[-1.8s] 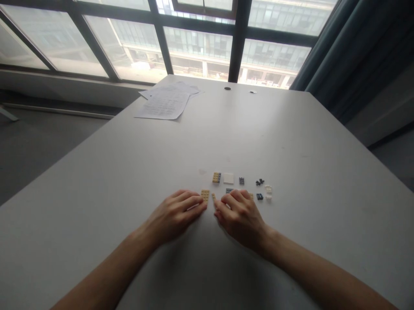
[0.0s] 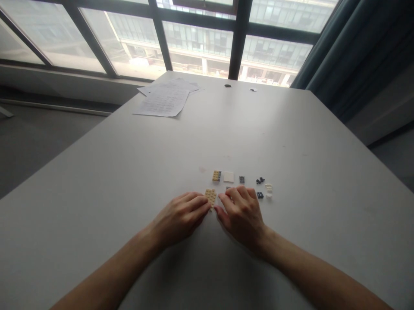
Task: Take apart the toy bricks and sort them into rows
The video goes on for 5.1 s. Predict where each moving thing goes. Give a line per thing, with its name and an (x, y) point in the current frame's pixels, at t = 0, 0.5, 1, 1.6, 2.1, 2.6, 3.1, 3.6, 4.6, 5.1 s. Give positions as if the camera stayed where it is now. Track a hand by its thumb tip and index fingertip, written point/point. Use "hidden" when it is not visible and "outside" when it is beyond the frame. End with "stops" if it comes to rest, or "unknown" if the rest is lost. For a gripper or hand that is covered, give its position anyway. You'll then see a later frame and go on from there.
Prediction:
left hand: (207, 212)/(212, 210) (207, 211)/(214, 208) (208, 209)/(214, 207) (210, 207)/(215, 207) (210, 207)/(215, 206) (208, 210)/(215, 205) (227, 210)/(230, 190) (229, 211)/(230, 194) (226, 214)/(231, 208) (226, 215)/(233, 211)
right hand: (217, 205)/(220, 201) (217, 206)/(216, 207) (218, 205)/(217, 204) (217, 203)/(218, 205) (217, 204)/(218, 204) (240, 203)/(239, 205) (269, 210)/(265, 206) (237, 210)/(229, 197) (268, 178)/(265, 172) (259, 179)/(256, 179)

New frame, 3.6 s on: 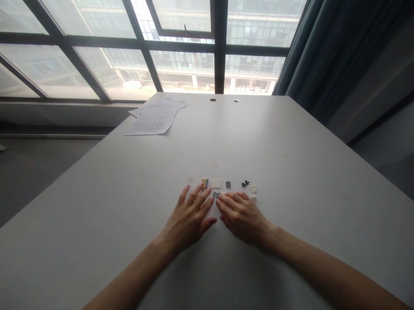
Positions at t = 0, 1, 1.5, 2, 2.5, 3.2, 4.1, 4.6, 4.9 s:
cluster of tiny black pieces: (246, 183) (246, 183) (245, 182) (250, 174) (276, 165) stops
cluster of tiny white pieces: (254, 189) (254, 189) (254, 189) (254, 189) (254, 189) (254, 189) (271, 174) (275, 174) (275, 174)
left hand: (215, 217)/(215, 200) (210, 219)/(215, 213) (211, 220)/(216, 215) (211, 219)/(216, 215) (208, 214)/(214, 210) (215, 199)/(219, 190) (258, 197)/(257, 187) (196, 179)/(196, 173) (203, 188)/(204, 176)
right hand: (222, 215)/(214, 203) (250, 181)/(246, 176) (243, 183)/(241, 183) (248, 174)/(245, 176) (273, 165)/(271, 163) (261, 186)/(257, 183) (273, 178)/(269, 174) (278, 175)/(275, 175) (278, 177)/(275, 175)

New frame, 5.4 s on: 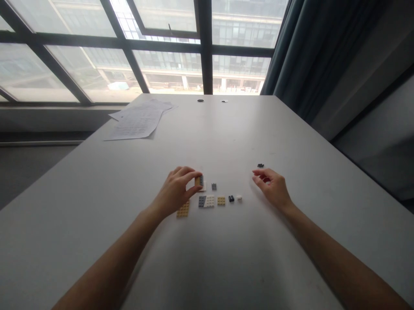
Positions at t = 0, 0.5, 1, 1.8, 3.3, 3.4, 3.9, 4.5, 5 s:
tan and gray brick group: (199, 182) (242, 181) hidden hidden hidden hidden (267, 181) stops
small white brick: (239, 199) (239, 199) (239, 199) (239, 199) (239, 199) (239, 199) (239, 197) (269, 191) (271, 193)
left hand: (201, 185)/(202, 175) (242, 183)/(241, 181) (261, 189)/(256, 185) (195, 201)/(193, 191) (249, 175)/(252, 175) (246, 173)/(251, 171) (222, 219)/(228, 205) (275, 242)/(268, 213) (249, 228)/(248, 207)
right hand: (254, 176)/(252, 173) (242, 183)/(244, 180) (258, 182)/(258, 186) (263, 180)/(267, 184) (251, 196)/(250, 181) (253, 194)/(251, 181) (240, 199)/(234, 196) (272, 195)/(267, 195) (268, 196)/(262, 191)

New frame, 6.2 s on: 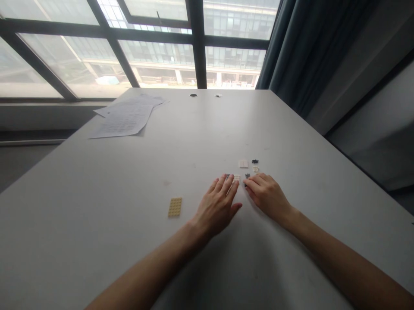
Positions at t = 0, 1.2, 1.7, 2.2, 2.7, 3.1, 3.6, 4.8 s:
large tan brick group: (175, 208) (220, 162) (230, 160) stops
left hand: (240, 204)/(238, 182) (227, 186)/(226, 165) (233, 176)/(229, 157) (89, 185)/(122, 179) (112, 294)/(91, 212) (191, 296)/(198, 226) unknown
right hand: (248, 186)/(245, 186) (230, 236)/(225, 225) (231, 236)/(224, 229) (278, 189)/(273, 191) (327, 218)/(313, 170) (242, 295)/(221, 229) unknown

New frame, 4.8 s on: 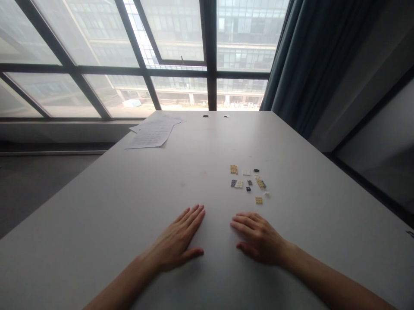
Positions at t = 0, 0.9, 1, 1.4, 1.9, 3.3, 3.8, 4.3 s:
left hand: (203, 253)/(208, 212) (249, 193)/(249, 174) (248, 191)/(249, 174) (225, 185)/(228, 179) (185, 201)/(187, 191) (179, 202)/(182, 186) (183, 198)/(173, 179) (179, 189)/(180, 180)
right hand: (238, 248)/(230, 225) (247, 204)/(251, 175) (245, 199)/(249, 171) (225, 186)/(226, 171) (189, 185)/(185, 176) (182, 198)/(187, 173) (171, 189)/(172, 173) (172, 208)/(180, 183)

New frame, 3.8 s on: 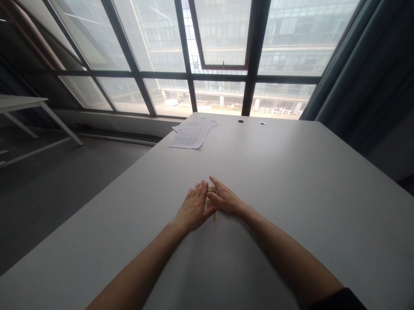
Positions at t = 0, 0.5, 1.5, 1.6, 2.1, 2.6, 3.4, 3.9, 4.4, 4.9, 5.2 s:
dark square brick group: hidden hidden (212, 195) (212, 194) (209, 196) (211, 191) (205, 195) (204, 193) (204, 191) (207, 189) (207, 189)
left hand: (216, 206)/(209, 183) (213, 196)/(214, 185) (204, 196)/(204, 184) (205, 197)/(203, 182) (213, 202)/(212, 184) (209, 194)/(204, 177) (211, 199)/(209, 183) (211, 198)/(208, 181) (208, 195)/(206, 182) (198, 190)/(194, 181) (206, 199)/(202, 181)
right hand: (207, 195)/(209, 177) (206, 216)/(215, 189) (210, 202)/(209, 185) (209, 201)/(211, 183) (213, 200)/(213, 186) (214, 198)/(214, 187) (211, 193)/(207, 182) (213, 191)/(210, 180) (212, 188)/(207, 181) (233, 212)/(225, 201) (244, 235)/(234, 222)

